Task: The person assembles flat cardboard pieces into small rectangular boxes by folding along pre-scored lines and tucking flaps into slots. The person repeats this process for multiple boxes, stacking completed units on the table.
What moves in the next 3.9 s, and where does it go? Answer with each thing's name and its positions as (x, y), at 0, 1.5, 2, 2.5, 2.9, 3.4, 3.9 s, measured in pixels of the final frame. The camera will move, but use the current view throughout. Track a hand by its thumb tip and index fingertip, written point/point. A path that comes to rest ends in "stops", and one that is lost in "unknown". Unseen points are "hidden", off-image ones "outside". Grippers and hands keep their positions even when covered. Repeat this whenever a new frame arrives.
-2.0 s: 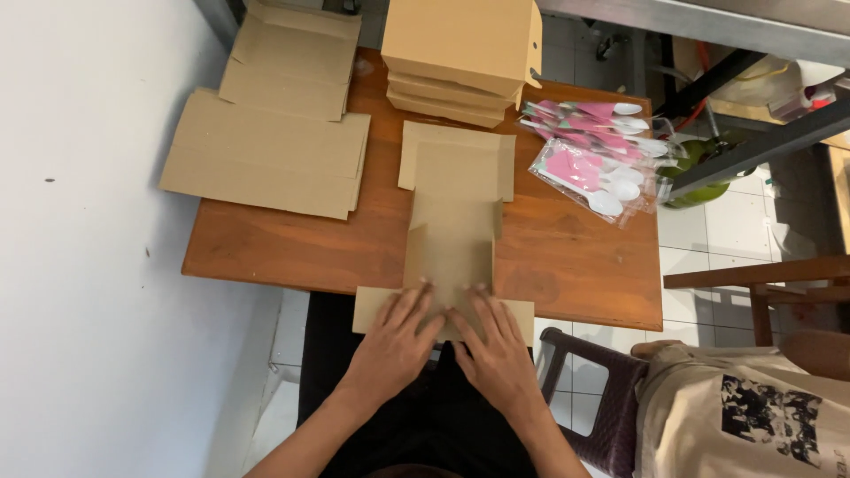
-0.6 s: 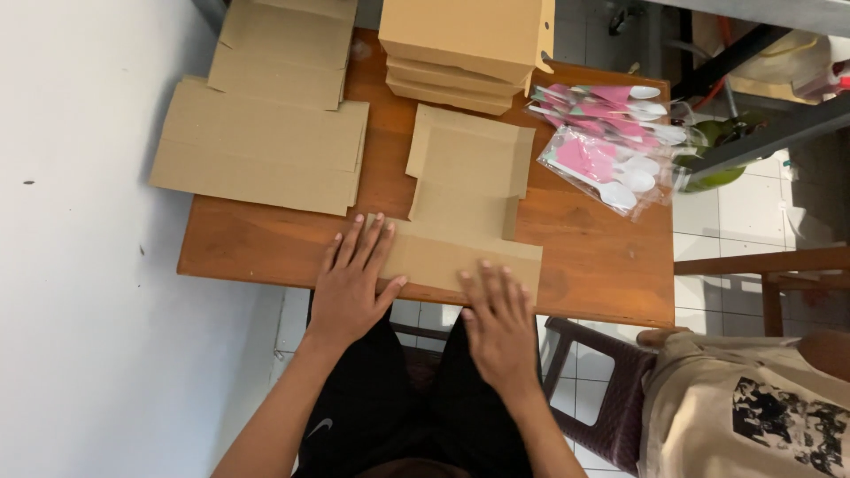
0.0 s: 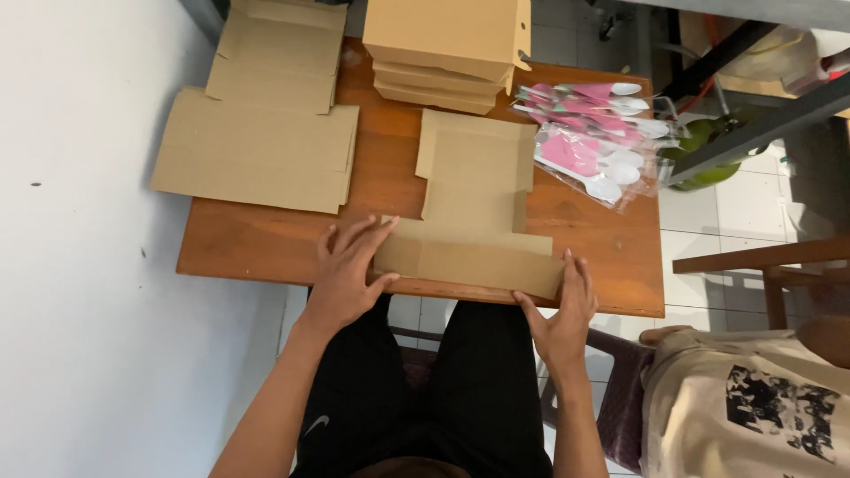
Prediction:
brown cardboard box blank: (474, 212) (464, 221) (462, 205) (465, 198) stops
left hand: (399, 275)/(395, 222) (394, 298)/(396, 275) (422, 234)/(402, 206) (421, 219)/(410, 183) (425, 228)/(423, 193) (421, 222)/(414, 184) (424, 199)/(419, 187)
right hand: (517, 293)/(568, 252) (533, 293)/(540, 275) (515, 244)/(518, 232) (515, 234)/(527, 193) (505, 233)/(501, 198) (502, 229)/(513, 200) (498, 210)/(508, 190)

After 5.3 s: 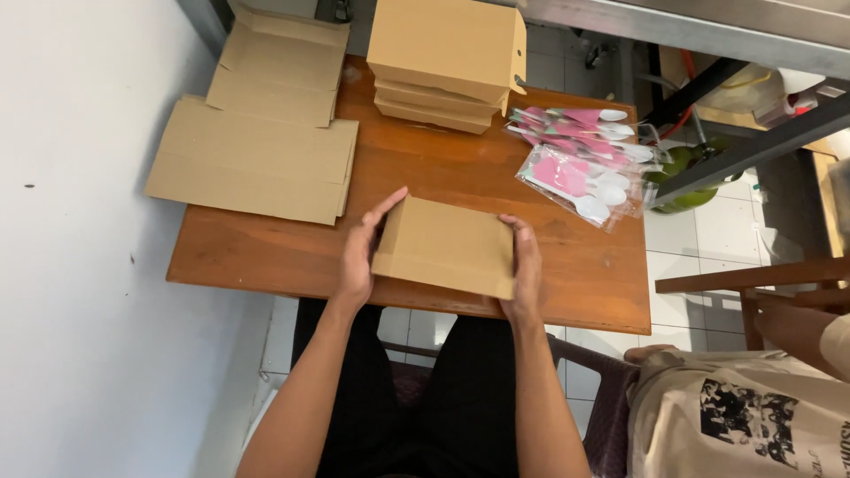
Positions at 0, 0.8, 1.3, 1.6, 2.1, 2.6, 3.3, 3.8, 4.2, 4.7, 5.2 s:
brown cardboard box blank: (448, 246) (448, 229) (456, 224) (450, 217) (443, 214) (442, 215) (437, 223) (437, 223) (435, 223) (436, 232) (436, 231)
left hand: (372, 216)/(402, 187) (392, 234)/(377, 185) (394, 218)/(395, 195) (451, 278)/(428, 200) (441, 283)/(423, 199) (444, 277)/(424, 201) (386, 250)/(399, 222) (397, 256)/(407, 231) (395, 262)/(409, 227) (393, 274)/(408, 242) (395, 269)/(408, 238)
right hand: (527, 231)/(508, 218) (493, 241)/(510, 226) (487, 243)/(508, 223) (471, 251)/(495, 222) (468, 263)/(479, 224) (468, 260)/(481, 224) (473, 255)/(481, 214) (472, 271)/(469, 214) (470, 268)/(468, 216) (467, 284)/(466, 227) (466, 277)/(467, 228)

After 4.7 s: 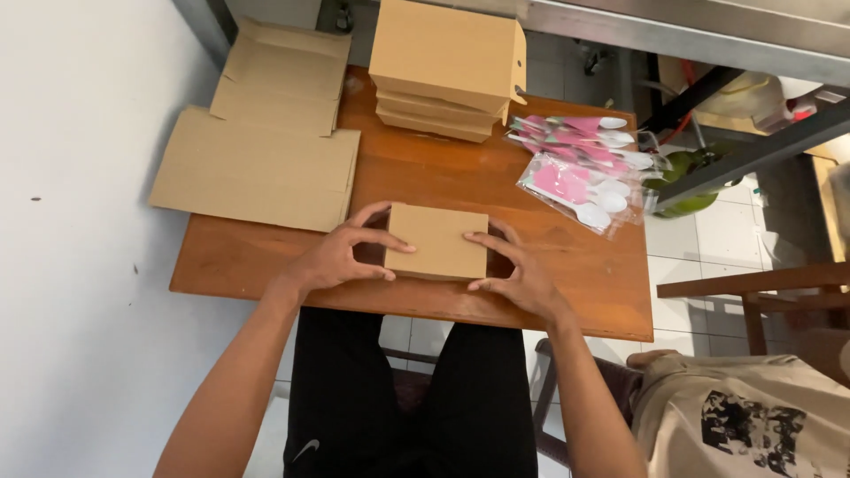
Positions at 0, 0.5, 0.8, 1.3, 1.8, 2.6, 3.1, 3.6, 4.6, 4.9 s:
brown cardboard box blank: (437, 242) (437, 241) (437, 243) (438, 240) (463, 20) (449, 9) (453, 21) stops
brown cardboard box blank: (267, 131) (267, 131) (267, 131) (267, 131) (267, 131) (267, 131) (267, 131) (276, 134) (370, 262) (399, 284)
left hand: (394, 285)/(408, 252) (396, 280)/(408, 249) (395, 285)/(406, 249) (398, 273)/(386, 212) (376, 267)/(382, 256) (374, 266)/(383, 256) (378, 269)/(386, 260) (313, 240)/(315, 209) (404, 322)/(408, 294) (436, 337)/(445, 301)
right hand: (468, 294)/(467, 237) (467, 286)/(467, 238) (466, 293)/(469, 241) (464, 289)/(473, 237) (493, 75)/(508, 10) (480, 65)/outside (470, 221)/(483, 186) (478, 225)/(476, 219) (490, 226)/(480, 222) (489, 228)/(484, 213)

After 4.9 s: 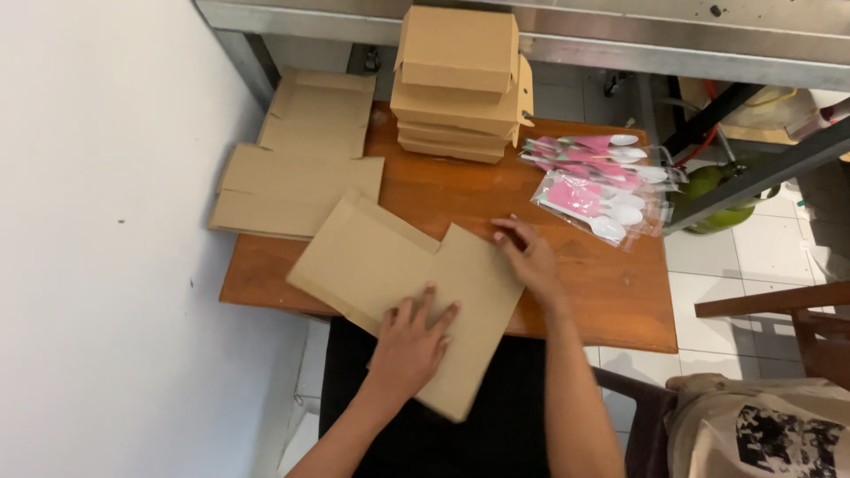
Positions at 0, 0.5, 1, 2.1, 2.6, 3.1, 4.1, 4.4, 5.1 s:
brown cardboard box blank: (414, 289) (420, 276) stops
left hand: (449, 339)/(456, 304) (479, 301)/(477, 265) (476, 283)/(469, 249) (474, 280)/(469, 241) (474, 280)/(468, 240) (472, 282)/(465, 240) (458, 209)/(460, 183) (472, 249)/(473, 244) (428, 270)/(435, 253)
right hand: (497, 235)/(492, 223) (507, 240)/(509, 200) (508, 228)/(508, 214) (480, 270)/(495, 240) (510, 293)/(520, 261) (477, 331)/(505, 296) (497, 258)/(503, 222) (503, 263)/(502, 222) (489, 258)/(486, 229)

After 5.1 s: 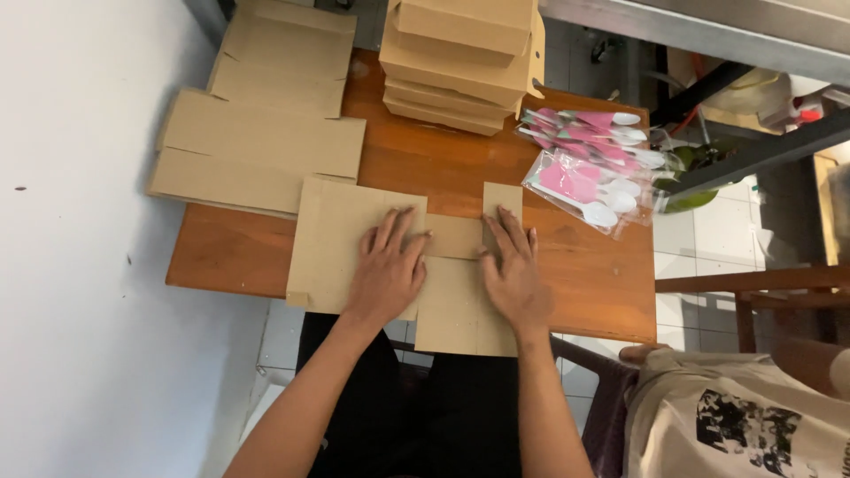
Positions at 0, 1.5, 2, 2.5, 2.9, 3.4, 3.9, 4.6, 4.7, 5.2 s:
brown cardboard box blank: (410, 262) (410, 264) (423, 271) (443, 265) stops
left hand: (420, 259)/(428, 240) (421, 254)/(418, 233) (444, 276)/(441, 240) (454, 244)/(454, 204) (438, 250)/(444, 237) (420, 251)/(421, 226) (414, 253)/(416, 221) (417, 249)/(419, 201) (418, 251)/(420, 208) (407, 256)/(387, 214)
right hand: (487, 249)/(485, 216) (486, 259)/(486, 246) (456, 265)/(453, 231) (470, 250)/(471, 219) (470, 247)/(472, 218) (418, 244)/(419, 214) (457, 257)/(457, 235) (447, 249)/(450, 221) stops

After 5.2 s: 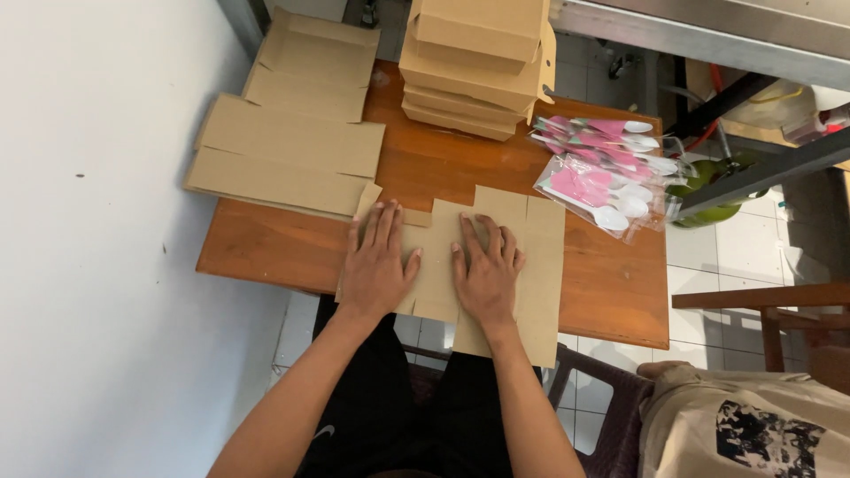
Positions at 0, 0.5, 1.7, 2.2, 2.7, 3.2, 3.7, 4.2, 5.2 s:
brown cardboard box blank: (453, 264) (452, 264) (438, 294) (431, 277) (432, 266) (427, 261) (441, 298) (459, 307) (406, 224)
left hand: (418, 251)/(400, 211) (420, 248)/(386, 209) (494, 280)/(487, 243) (524, 308)/(511, 304) (509, 309)/(522, 270) (491, 310)/(505, 286) (508, 334)/(520, 310) (358, 349)/(345, 318) (450, 264)/(452, 234)
right hand: (457, 244)/(462, 219) (456, 246)/(461, 220) (482, 307)/(483, 297) (548, 275)/(569, 260) (548, 295)/(565, 271) (535, 336)/(535, 306) (556, 356)/(552, 353) (572, 383)/(564, 378) (504, 275)/(515, 264)

